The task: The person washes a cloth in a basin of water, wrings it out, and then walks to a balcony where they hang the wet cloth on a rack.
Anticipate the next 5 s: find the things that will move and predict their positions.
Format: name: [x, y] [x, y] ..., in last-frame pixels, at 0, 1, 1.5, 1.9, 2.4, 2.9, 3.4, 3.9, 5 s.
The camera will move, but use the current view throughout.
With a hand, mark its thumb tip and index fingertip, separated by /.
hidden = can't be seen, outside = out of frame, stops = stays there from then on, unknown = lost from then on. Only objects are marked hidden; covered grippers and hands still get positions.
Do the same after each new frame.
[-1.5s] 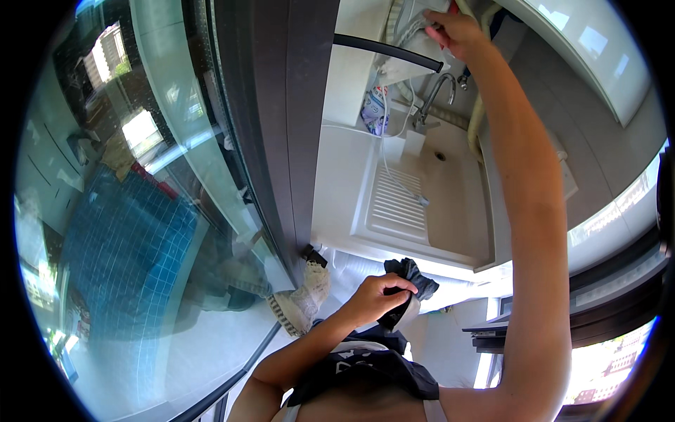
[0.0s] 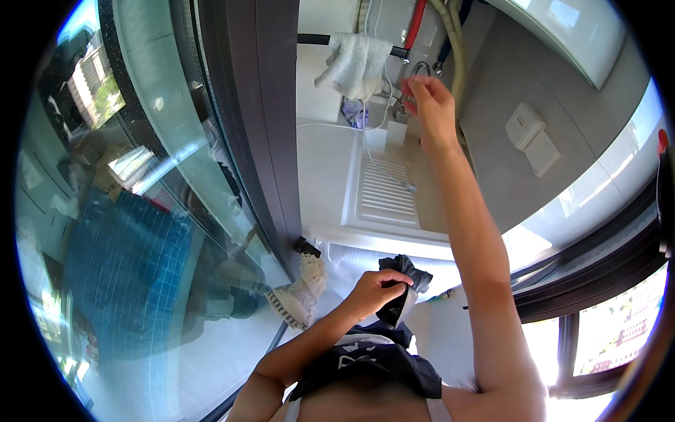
white cloth: [355, 64] [386, 89] [382, 93] [352, 64] [353, 73] [356, 80] [369, 95] [380, 85] [363, 84]
crumpled black gloves: [403, 285] [396, 284] [391, 283] [385, 286] [394, 268] [389, 271] [392, 284] [384, 282] [384, 279]
left hand: [405, 285]/[411, 280] [397, 287]/[403, 282] [394, 287]/[400, 282] [389, 290]/[395, 285] [398, 278]/[404, 271] [391, 279]/[397, 272] [395, 290]/[401, 284] [387, 291]/[393, 284] [388, 287]/[394, 280]
right hand: [410, 78]/[405, 80] [430, 61]/[433, 63] [373, 37]/[376, 34] [350, 20]/[359, 20] [384, 6]/[387, 17] [397, 45]/[398, 56] [408, 53]/[412, 50] [419, 46]/[419, 43] [334, 35]/[336, 35]

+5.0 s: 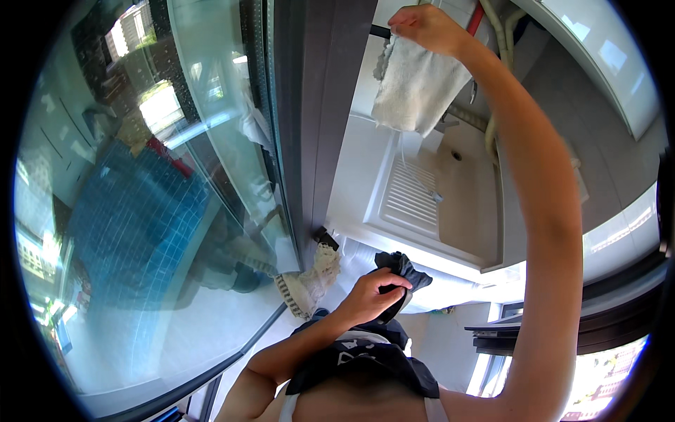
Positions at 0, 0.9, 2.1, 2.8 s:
white cloth: [419, 80] [405, 69] [417, 77] [436, 119]
crumpled black gloves: [401, 280] [398, 276] [401, 283] [397, 351]
left hand: [403, 288]/[410, 282] [401, 285]/[407, 280] [403, 294]/[410, 288] [397, 363]/[403, 357]
right hand: [398, 26]/[399, 27] [440, 49]/[461, 49] [449, 68]/[453, 36] [463, 195]/[460, 187]

